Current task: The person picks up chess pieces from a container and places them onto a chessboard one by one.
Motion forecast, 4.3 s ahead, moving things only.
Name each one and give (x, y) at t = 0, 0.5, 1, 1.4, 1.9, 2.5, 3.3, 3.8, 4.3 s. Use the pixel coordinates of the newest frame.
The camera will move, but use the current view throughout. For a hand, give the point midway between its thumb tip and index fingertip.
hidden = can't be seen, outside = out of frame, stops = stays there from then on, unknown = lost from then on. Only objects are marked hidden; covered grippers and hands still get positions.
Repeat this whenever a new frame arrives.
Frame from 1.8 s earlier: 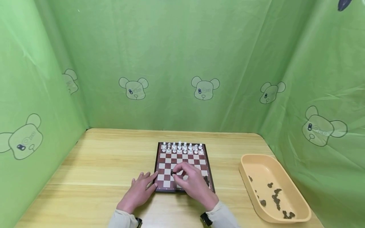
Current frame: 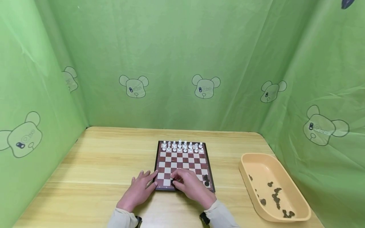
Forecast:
right hand: (181, 179) (181, 179) (181, 180) (182, 178) (202, 168) (247, 155) (274, 177) (274, 192) (274, 201)

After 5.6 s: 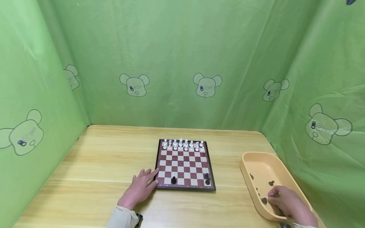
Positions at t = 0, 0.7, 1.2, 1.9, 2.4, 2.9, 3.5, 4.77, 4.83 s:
black chess bishop: (276, 198) (280, 191) (269, 178) (233, 172) (214, 163) (213, 158) (211, 156) (201, 163) (200, 164)
right hand: (276, 198) (280, 189) (274, 173) (239, 169) (221, 163) (219, 158) (217, 156) (208, 163) (207, 164)

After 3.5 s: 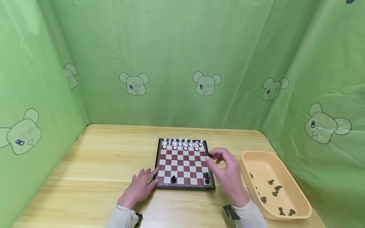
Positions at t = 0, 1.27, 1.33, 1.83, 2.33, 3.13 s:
black chess bishop: (210, 155) (201, 162) (200, 163) (197, 168) (195, 173) (194, 180)
right hand: (217, 155) (207, 163) (207, 163) (203, 168) (201, 174) (200, 178)

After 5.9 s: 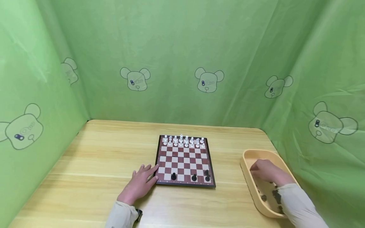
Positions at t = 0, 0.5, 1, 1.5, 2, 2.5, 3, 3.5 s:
black chess pawn: hidden (266, 160) (256, 152) (239, 149) (232, 144) (211, 151) (205, 155) (201, 162)

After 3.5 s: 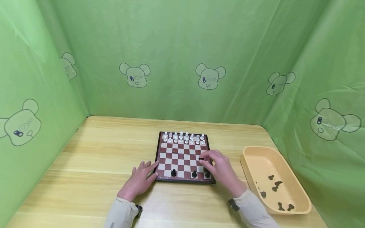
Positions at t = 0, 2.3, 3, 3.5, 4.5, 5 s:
black chess pawn: (201, 159) (200, 167) stops
right hand: (209, 158) (207, 167) (240, 158) (275, 162) (267, 185) unknown

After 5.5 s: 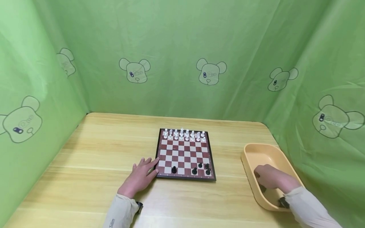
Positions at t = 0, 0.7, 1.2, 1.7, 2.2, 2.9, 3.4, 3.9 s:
black chess pawn: (257, 175) (255, 167) (235, 152) (216, 147) (202, 145) (193, 153) (193, 161) (193, 164)
right hand: (265, 177) (261, 166) (242, 148) (224, 145) (210, 145) (202, 153) (201, 158) (202, 162)

